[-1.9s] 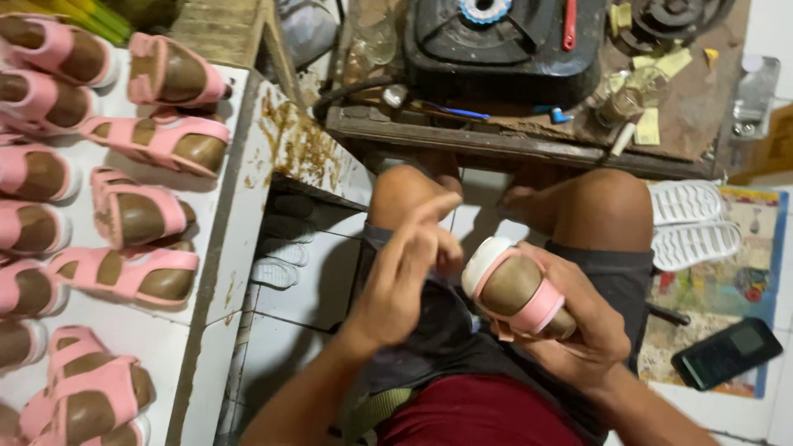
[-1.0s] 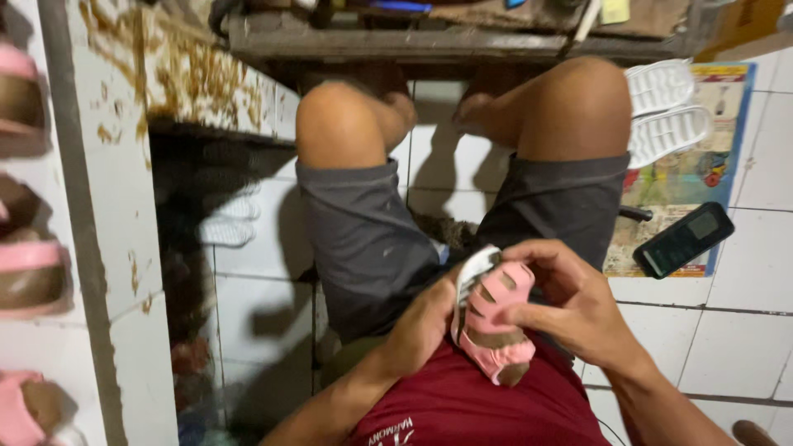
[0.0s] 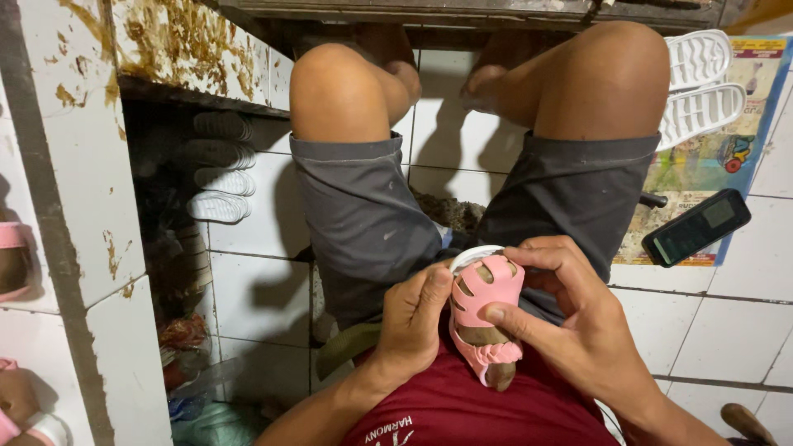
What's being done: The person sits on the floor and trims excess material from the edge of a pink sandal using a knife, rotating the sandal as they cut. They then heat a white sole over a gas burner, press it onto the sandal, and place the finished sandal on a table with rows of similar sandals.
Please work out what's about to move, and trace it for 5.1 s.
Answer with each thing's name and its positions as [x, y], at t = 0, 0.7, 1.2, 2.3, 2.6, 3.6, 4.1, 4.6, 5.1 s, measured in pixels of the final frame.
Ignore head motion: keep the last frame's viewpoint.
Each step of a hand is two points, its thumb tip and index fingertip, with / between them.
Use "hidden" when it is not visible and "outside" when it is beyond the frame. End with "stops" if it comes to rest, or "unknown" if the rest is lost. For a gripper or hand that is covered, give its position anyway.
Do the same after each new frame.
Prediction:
pink sandal with white sole on a shoe last: [486, 313] [493, 306] [455, 218] [539, 74] [542, 70] [547, 86] [497, 190] [478, 236] [478, 254]
left hand: [443, 272]/[468, 261] [492, 309]/[489, 255] [448, 176]/[453, 139] [568, 101]/[569, 21] [562, 95]/[569, 20] [568, 108]/[588, 53] [543, 294]/[542, 207] [456, 216]/[471, 158] [488, 263]/[481, 198]
right hand: [495, 314]/[506, 259] [496, 309]/[518, 216] [485, 308]/[474, 217] [571, 105]/[596, 55] [573, 102]/[621, 3] [559, 117]/outside [531, 228]/[480, 214] [522, 238]/[534, 178] [516, 249]/[515, 198]

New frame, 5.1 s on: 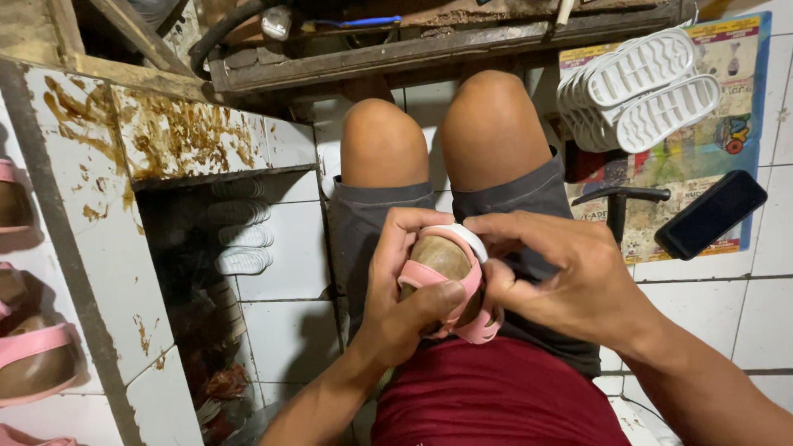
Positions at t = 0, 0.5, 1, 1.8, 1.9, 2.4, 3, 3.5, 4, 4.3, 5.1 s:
pink sandal with white sole on a shoe last: [449, 279] [448, 257] [531, 271] [467, 238] [460, 236] [460, 239] [466, 235] [466, 229] [530, 298] [494, 283] [492, 269]
dark metal cobbler's hammer: [617, 204] [617, 204] [626, 197] [591, 186] [581, 179] [585, 213] [607, 255] [613, 287] [671, 282] [636, 235] [629, 209]
left hand: [455, 288]/[446, 225] [481, 268]/[443, 211] [576, 356]/[499, 287] [445, 222]/[464, 179] [445, 219]/[464, 184] [444, 222]/[470, 190] [439, 205]/[468, 177] [432, 192]/[453, 164] [489, 261]/[524, 261] [516, 314]/[501, 270] [505, 258]/[504, 237]
right hand: [484, 268]/[473, 222] [494, 283]/[489, 234] [598, 210]/[631, 173] [550, 191]/[514, 190] [533, 191]/[504, 187] [532, 241]/[505, 221] [552, 274]/[522, 254] [563, 293]/[532, 277] [656, 265]/[585, 243] [604, 242]/[555, 241] [579, 248]/[547, 229]

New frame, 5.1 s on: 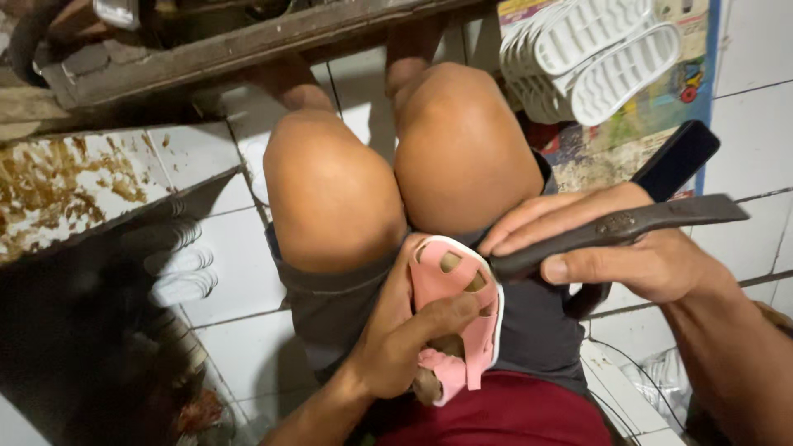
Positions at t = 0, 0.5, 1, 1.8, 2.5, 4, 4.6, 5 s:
pink sandal with white sole on a shoe last: [454, 313] [451, 311] [447, 300] [443, 295] [429, 283] [431, 290] stops
dark metal cobbler's hammer: [613, 232] [631, 308] [617, 334] [614, 336] [597, 340] [590, 318] [598, 288] [601, 267]
left hand: [467, 302]/[463, 265] [459, 274]/[469, 260] [450, 262]/[462, 245] [425, 248]/[441, 224] [439, 262]/[435, 227] [440, 261]/[431, 235] [443, 267]/[438, 243] [450, 282]/[438, 250]
right hand: [554, 274]/[512, 252] [551, 305]/[526, 274] [539, 323]/[517, 290] [548, 340]/[519, 311] [520, 326]/[501, 292] [513, 294]/[497, 254] [529, 287]/[507, 255] [542, 272]/[504, 249]

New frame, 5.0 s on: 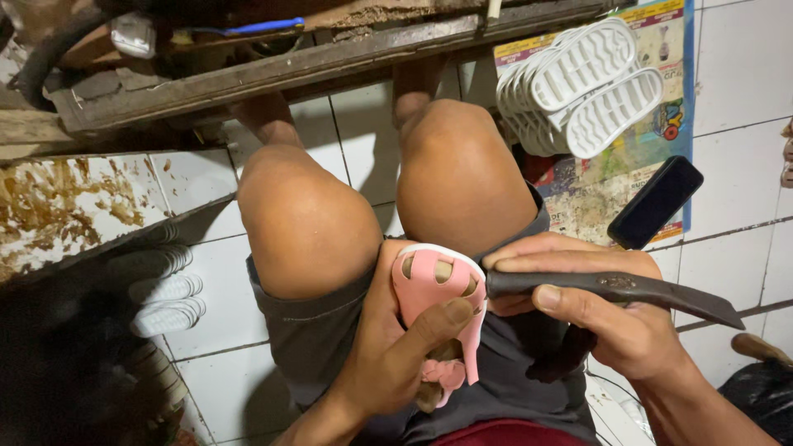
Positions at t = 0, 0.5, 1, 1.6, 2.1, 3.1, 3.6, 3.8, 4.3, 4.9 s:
pink sandal with white sole on a shoe last: [440, 316] [452, 317] [467, 315] [465, 312] [351, 268] [374, 242] [383, 258] [401, 263] [422, 268] [422, 306]
dark metal cobbler's hammer: [611, 290] [663, 307] [663, 266] [655, 308] outside [649, 436] [600, 328] [589, 308] [578, 327] [656, 422]
left hand: [462, 303]/[448, 272] [483, 324]/[465, 285] [499, 338]/[477, 302] [490, 334]/[472, 297] [351, 323]/[275, 201] [387, 232]/[298, 188] [469, 291]/[353, 221] [456, 273]/[342, 206] [465, 283]/[374, 209] [399, 311]/[380, 219]
right hand: [552, 295]/[512, 272] [561, 294]/[514, 273] [571, 295]/[521, 274] [553, 312]/[510, 284] [579, 284]/[512, 253] [543, 304]/[493, 270] [542, 313]/[498, 288] [541, 299]/[503, 274] [520, 310]/[493, 281] [568, 323]/[525, 298]

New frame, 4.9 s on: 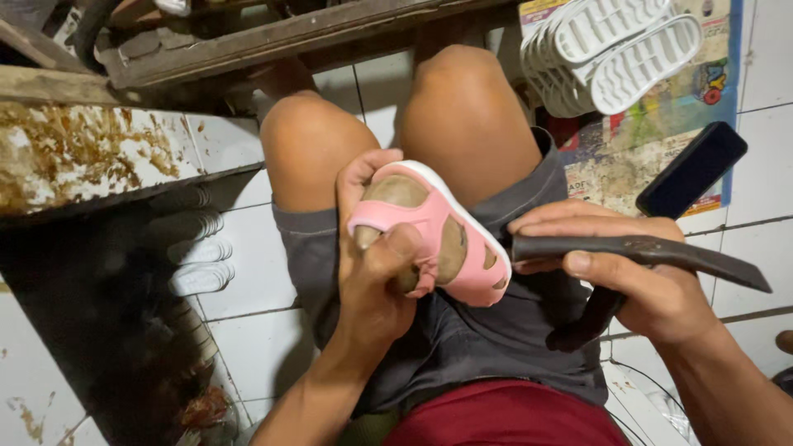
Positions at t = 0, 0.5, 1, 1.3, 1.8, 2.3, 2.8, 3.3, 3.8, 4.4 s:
pink sandal with white sole on a shoe last: [430, 233] [422, 223] [422, 231] [421, 229] [427, 233] [430, 233] [486, 260] [518, 240] [503, 263] [511, 267]
dark metal cobbler's hammer: [632, 255] [561, 210] [486, 149] [483, 151] [523, 139] [494, 88] [604, 179] [673, 216] stops
left hand: [406, 228]/[393, 156] [423, 230]/[408, 154] [429, 229]/[428, 163] [426, 226]/[427, 157] [431, 236]/[430, 162] [458, 257]/[451, 181] [530, 357]/[481, 183] [553, 305]/[512, 165] [461, 209]/[507, 188] [564, 343]/[521, 209]
right hand: [576, 258]/[534, 239] [527, 267]/[502, 236] [521, 248]/[483, 231] [521, 223]/[487, 206] [545, 220]/[499, 205] [521, 223]/[491, 218] [576, 182]/[585, 154] [567, 272]/[600, 179] [519, 328]/[544, 241] [525, 315]/[551, 257]

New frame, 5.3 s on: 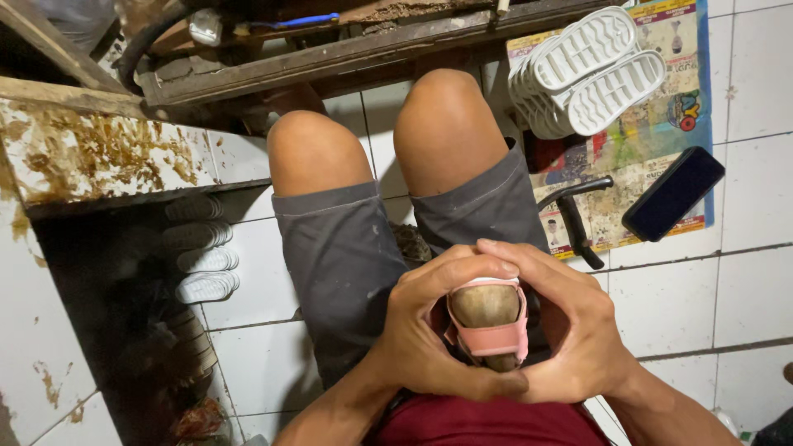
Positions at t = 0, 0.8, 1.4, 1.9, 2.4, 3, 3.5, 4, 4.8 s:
pink sandal with white sole on a shoe last: [487, 322] [522, 225] [553, 154] [560, 144] [521, 229] [613, 178] [666, 119] [663, 124] [643, 73]
left hand: [519, 381]/[503, 283] [476, 175]/[503, 154] [547, 199]/[554, 114] [552, 209]/[562, 98] [542, 260]/[502, 152] [527, 245]/[455, 138] [467, 203]/[459, 158] [466, 201]/[463, 164] [544, 116]/[555, 94]
right hand: [496, 380]/[488, 246] [505, 290]/[517, 308] [559, 155]/[551, 99] [555, 175]/[574, 76] [531, 266]/[586, 222] [617, 218]/[654, 193] [639, 138]/[685, 137] [658, 139]/[706, 136] [647, 152]/[602, 132]

